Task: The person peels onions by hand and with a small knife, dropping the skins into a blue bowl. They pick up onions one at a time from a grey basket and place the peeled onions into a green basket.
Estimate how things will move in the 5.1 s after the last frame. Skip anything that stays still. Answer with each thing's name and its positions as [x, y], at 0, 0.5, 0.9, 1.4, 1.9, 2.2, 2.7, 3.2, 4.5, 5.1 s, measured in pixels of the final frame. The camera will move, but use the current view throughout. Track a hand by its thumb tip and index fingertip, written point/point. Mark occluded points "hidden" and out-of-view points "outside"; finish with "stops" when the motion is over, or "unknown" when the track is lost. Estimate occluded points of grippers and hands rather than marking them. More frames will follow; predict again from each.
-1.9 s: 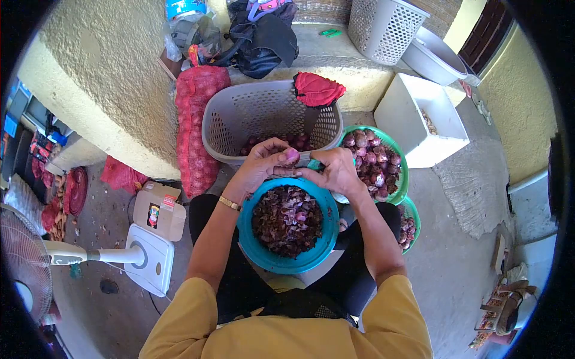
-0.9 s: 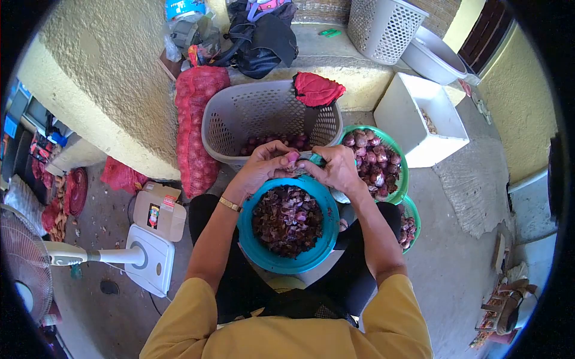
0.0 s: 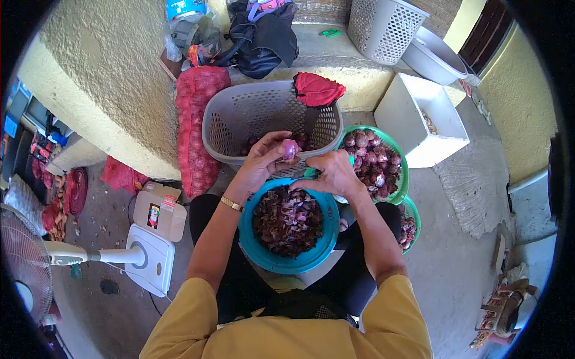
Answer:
small red onion: [288, 149] [291, 150] [279, 141] [282, 144] [282, 144] [288, 153] [288, 154] [283, 145] [276, 137] [274, 139]
small knife with green handle: [311, 171] [317, 154] [318, 160] [308, 175] [310, 159] [311, 153] [310, 157] [307, 167] [315, 159] [311, 165]
left hand: [281, 146]/[288, 138] [285, 148]/[291, 140] [270, 136]/[277, 128] [270, 137]/[281, 132] [270, 137]/[282, 131] [278, 143]/[292, 140] [279, 145]/[293, 142] [274, 140]/[284, 132] [264, 133]/[282, 131] [263, 133]/[279, 134]
right hand: [296, 183]/[319, 172] [296, 160]/[307, 152] [298, 174]/[303, 158] [297, 190]/[294, 175] [293, 175]/[300, 157] [296, 167]/[312, 151] [295, 166]/[310, 155] [294, 180]/[311, 167] [301, 170]/[302, 152] [299, 176]/[292, 156]

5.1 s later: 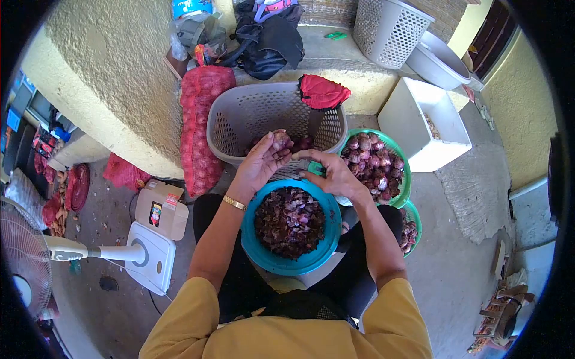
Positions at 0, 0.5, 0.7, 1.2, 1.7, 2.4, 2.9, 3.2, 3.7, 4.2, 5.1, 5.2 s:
small red onion: [279, 140] [283, 144] [284, 144] [285, 146] [285, 146] [285, 147] [285, 145] [289, 146] [290, 147] [293, 148] [280, 138] [278, 137]
small knife with green handle: [315, 167] [309, 153] [307, 151] [309, 155] [308, 155] [307, 153] [306, 151] [308, 149] [310, 151] [312, 142] [313, 174] [313, 174]
left hand: [269, 134]/[284, 135] [273, 136]/[286, 136] [274, 136]/[286, 136] [276, 138]/[289, 136] [275, 138]/[289, 136] [276, 138]/[290, 137] [285, 147]/[290, 134] [287, 149]/[289, 136] [289, 151]/[290, 141] [289, 152]/[293, 138] [274, 141]/[280, 129] [273, 140]/[278, 130]
right hand: [303, 178]/[297, 157] [313, 149]/[306, 135] [309, 154]/[302, 139] [305, 160]/[299, 142] [304, 161]/[301, 146] [306, 159]/[300, 141] [307, 157]/[300, 143] [308, 153]/[302, 140] [309, 156]/[305, 146] [319, 142]/[310, 136] [306, 179]/[307, 172] [305, 181]/[311, 174]

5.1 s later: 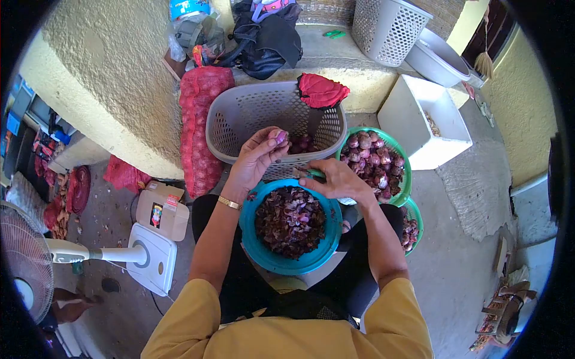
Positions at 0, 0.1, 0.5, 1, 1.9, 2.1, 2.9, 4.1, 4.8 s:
small red onion: [279, 137] [277, 136] [279, 139] [278, 140] [282, 144] [283, 145] [279, 142] [287, 158] [289, 163]
small knife with green handle: [313, 173] [312, 173] [314, 175] [316, 174] [318, 169] [319, 172] [314, 184] [315, 157] [314, 162]
left hand: [272, 140]/[278, 129] [271, 140]/[277, 130] [271, 143]/[277, 129] [272, 142]/[278, 129] [276, 144]/[284, 134] [277, 145]/[285, 134] [270, 139]/[281, 130] [279, 146]/[297, 149] [286, 149]/[300, 153]
right hand: [305, 179]/[306, 171] [304, 180]/[310, 174] [305, 191]/[319, 183] [309, 185]/[321, 175] [305, 180]/[323, 171] [306, 177]/[316, 171] [309, 192]/[315, 188] [304, 166]/[314, 162] [301, 171]/[309, 160]

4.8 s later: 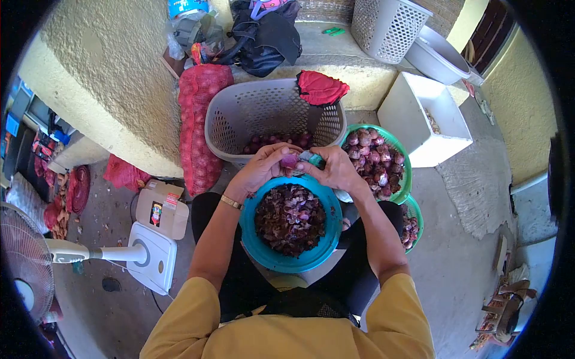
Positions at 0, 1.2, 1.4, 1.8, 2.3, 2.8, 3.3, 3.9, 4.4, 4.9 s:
small red onion: [288, 161] [287, 149] [291, 151] [294, 157] [294, 157] [295, 159] [290, 150] [287, 149] [287, 157] [282, 148]
small knife with green handle: [314, 159] [315, 166] [318, 156] [320, 154] [318, 156] [317, 159] [313, 167] [315, 159] [313, 158] [307, 173]
left hand: [285, 146]/[299, 150] [276, 139]/[289, 138] [280, 145]/[291, 141] [286, 155]/[297, 140] [284, 158]/[296, 142] [286, 162]/[296, 145] [283, 157]/[290, 138] [277, 143]/[287, 134] [280, 148]/[290, 143] [274, 141]/[282, 134]
right hand: [300, 169]/[308, 157] [296, 178]/[314, 166] [299, 166]/[316, 158] [303, 163]/[317, 157] [302, 165]/[315, 158] [301, 166]/[306, 159] [299, 173]/[309, 170] [301, 169]/[314, 160] [299, 167]/[313, 158] [298, 181]/[315, 176]

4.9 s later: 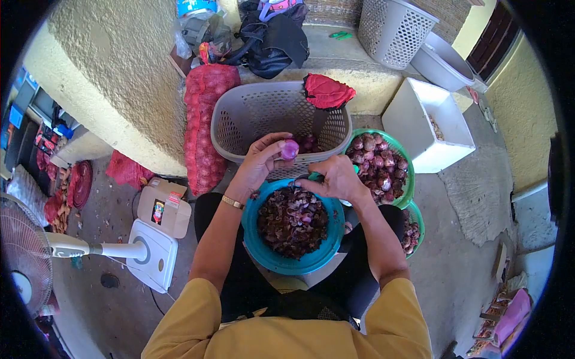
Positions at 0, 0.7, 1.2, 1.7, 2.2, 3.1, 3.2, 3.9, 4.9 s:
small red onion: [289, 150] [287, 143] [286, 158] [285, 162] [282, 162] [276, 153] [277, 157] [284, 164] [284, 167]
small knife with green handle: [314, 176] [310, 179] [315, 156] [305, 160] [304, 161] [298, 182] [304, 168] [307, 163] [306, 168]
left hand: [281, 143]/[290, 137] [281, 143]/[290, 133] [277, 151]/[291, 145] [275, 156]/[289, 148] [274, 160]/[286, 147] [265, 151]/[277, 138] [267, 154]/[279, 140] [275, 161]/[289, 151] [276, 164]/[290, 154]
right hand: [304, 184]/[320, 179] [304, 189]/[308, 179] [301, 166]/[315, 157] [292, 170]/[306, 162] [290, 172]/[302, 161] [287, 196]/[301, 181] [288, 182]/[304, 168] [293, 173]/[300, 162] [294, 175]/[309, 174]

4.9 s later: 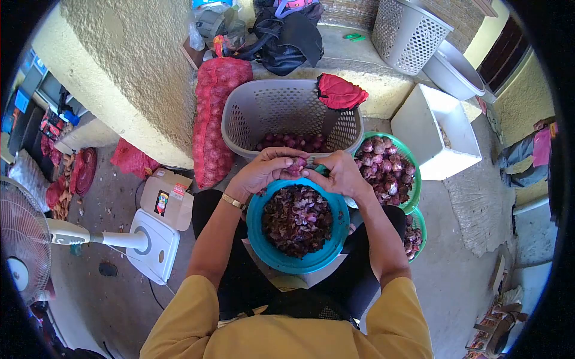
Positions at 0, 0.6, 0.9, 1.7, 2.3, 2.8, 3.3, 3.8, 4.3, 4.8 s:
small red onion: [296, 165] [296, 162] [296, 163] [297, 161] [293, 156] [289, 149] stops
small knife with green handle: [319, 168] [319, 162] [319, 163] [316, 167] [310, 175] [312, 185] [319, 158] [326, 152] stops
left hand: [290, 162]/[303, 153] [290, 157]/[302, 149] [293, 158]/[304, 149] [292, 157]/[303, 150] [288, 151]/[298, 144] [280, 139]/[295, 136] [285, 145]/[301, 143] [284, 143]/[300, 143] [284, 147]/[291, 132] [292, 158]/[295, 131]
right hand: [307, 174]/[321, 173] [304, 172]/[320, 162] [304, 169]/[316, 163] [304, 172]/[316, 167] [298, 183]/[315, 177] [302, 198]/[316, 186] [304, 166]/[318, 158] [314, 154]/[321, 154] [316, 162]/[316, 147] [310, 168]/[309, 143]

